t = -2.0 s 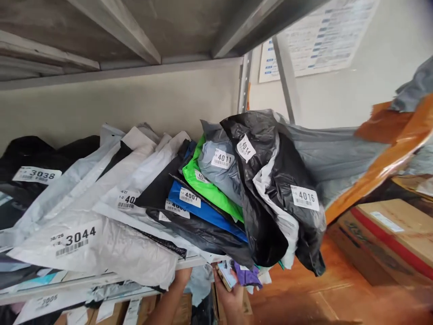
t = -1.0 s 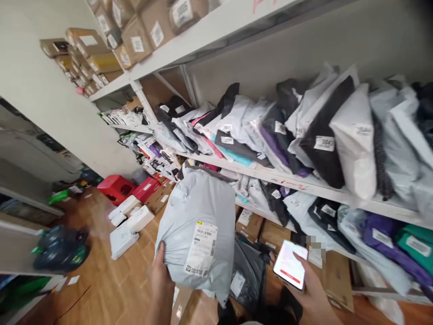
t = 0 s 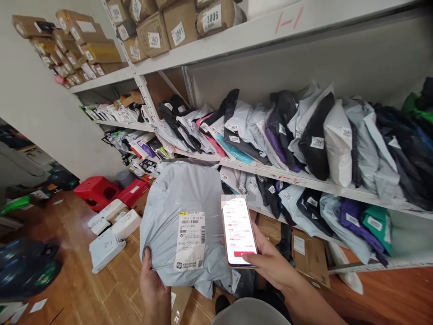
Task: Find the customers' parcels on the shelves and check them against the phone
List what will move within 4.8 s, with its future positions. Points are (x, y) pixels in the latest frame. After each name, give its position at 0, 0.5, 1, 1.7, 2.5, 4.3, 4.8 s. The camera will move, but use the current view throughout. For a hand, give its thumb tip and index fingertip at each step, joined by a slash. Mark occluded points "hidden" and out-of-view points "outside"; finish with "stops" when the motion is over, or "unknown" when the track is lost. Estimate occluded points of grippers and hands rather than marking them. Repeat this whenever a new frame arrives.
large grey plastic mailer bag: (184, 226) (182, 226) (178, 226) (175, 224) (177, 224) hidden outside
smartphone: (239, 231) (234, 235) (230, 235) (226, 231) (226, 229) hidden hidden
left hand: (150, 248)/(152, 235) (144, 251)/(149, 237) (140, 253)/(144, 239) (141, 249)/(143, 236) (144, 248)/(145, 234) unknown
right hand: (242, 256)/(239, 215) (236, 255)/(234, 216) (232, 254)/(232, 216) (229, 255)/(226, 215) (226, 250)/(227, 212) unknown

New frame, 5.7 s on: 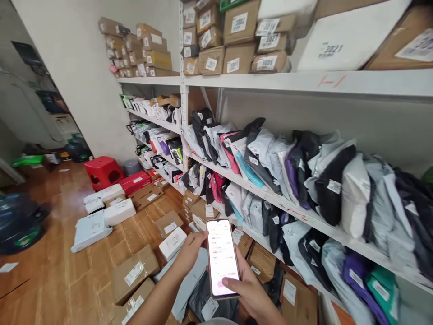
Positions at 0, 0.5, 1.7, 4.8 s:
smartphone: (223, 258) (233, 258) (231, 256) hidden
left hand: (210, 229)/(216, 244) (223, 232)/(228, 242) (225, 258)/(229, 246) unknown
right hand: (223, 278)/(224, 238) (235, 276)/(233, 238) (249, 248)/(230, 241) unknown

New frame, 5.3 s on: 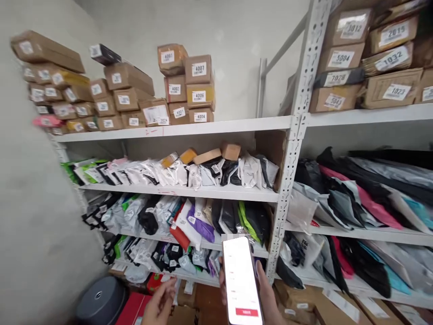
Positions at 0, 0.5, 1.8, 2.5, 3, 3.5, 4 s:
smartphone: (242, 282) (222, 195) hidden (201, 191) (194, 191) (187, 180) (188, 181)
left hand: (179, 277)/(180, 269) (195, 181)/(191, 178) (193, 179)/(197, 174) (175, 177)/(175, 174) (178, 174)/(180, 170) (172, 177)/(172, 173) (174, 177)/(175, 174)
right hand: (254, 256)/(222, 262) (226, 194)/(213, 193) unknown

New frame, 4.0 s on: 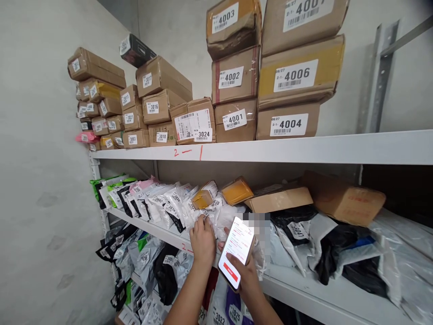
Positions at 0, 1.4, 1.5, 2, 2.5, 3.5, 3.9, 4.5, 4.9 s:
smartphone: (236, 251) (237, 256) (237, 256) (225, 254) (209, 201) (211, 197) (229, 251) outside outside
white bubble mailer: hidden hidden hidden hidden hidden (177, 196) (149, 297) outside outside
left hand: (207, 225)/(209, 217) (206, 236)/(197, 219) (205, 236)/(205, 219) (194, 218)/(189, 210) (192, 205)/(187, 199) (164, 189)/(162, 191) (109, 299)/(99, 303) outside outside
right hand: (228, 251)/(230, 232) (228, 255)/(231, 235) (228, 256)/(231, 236) (218, 254)/(216, 236) (198, 203)/(202, 197) (201, 192)/(203, 194) (223, 236)/(210, 239) outside outside

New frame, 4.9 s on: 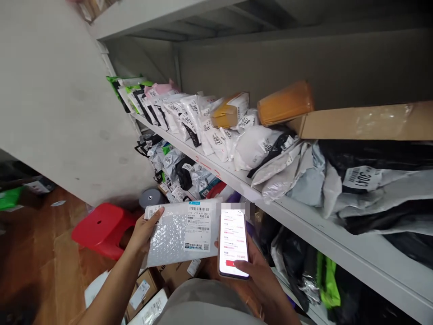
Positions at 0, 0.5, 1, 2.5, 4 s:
white bubble mailer: (183, 233) (185, 238) (184, 239) (182, 236) (169, 246)
left hand: (166, 208)/(161, 212) (165, 215)/(165, 218) (166, 215)/(164, 219) (168, 216)/(166, 217) (153, 229)/(145, 232)
right hand: (235, 260)/(233, 227) (232, 262)/(234, 227) (232, 262)/(234, 226) (239, 260)/(236, 227) (233, 246)/(220, 234)

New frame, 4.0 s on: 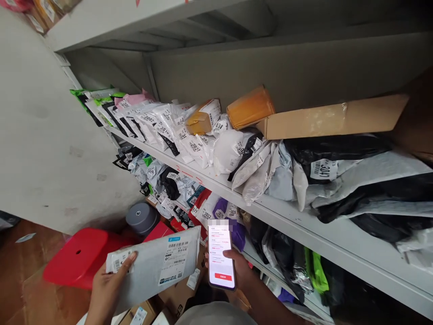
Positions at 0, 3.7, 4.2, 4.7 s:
smartphone: (221, 255) (213, 241) (210, 243) (206, 236)
white bubble mailer: (156, 268) (185, 244) (183, 244) (180, 237)
left hand: (134, 253)/(128, 258) (86, 267)/(96, 262) (86, 268)/(99, 261) (94, 263)/(102, 263)
right hand: (223, 254)/(210, 244) (211, 232)/(203, 236) (208, 231)/(201, 230) (205, 227)/(196, 224)

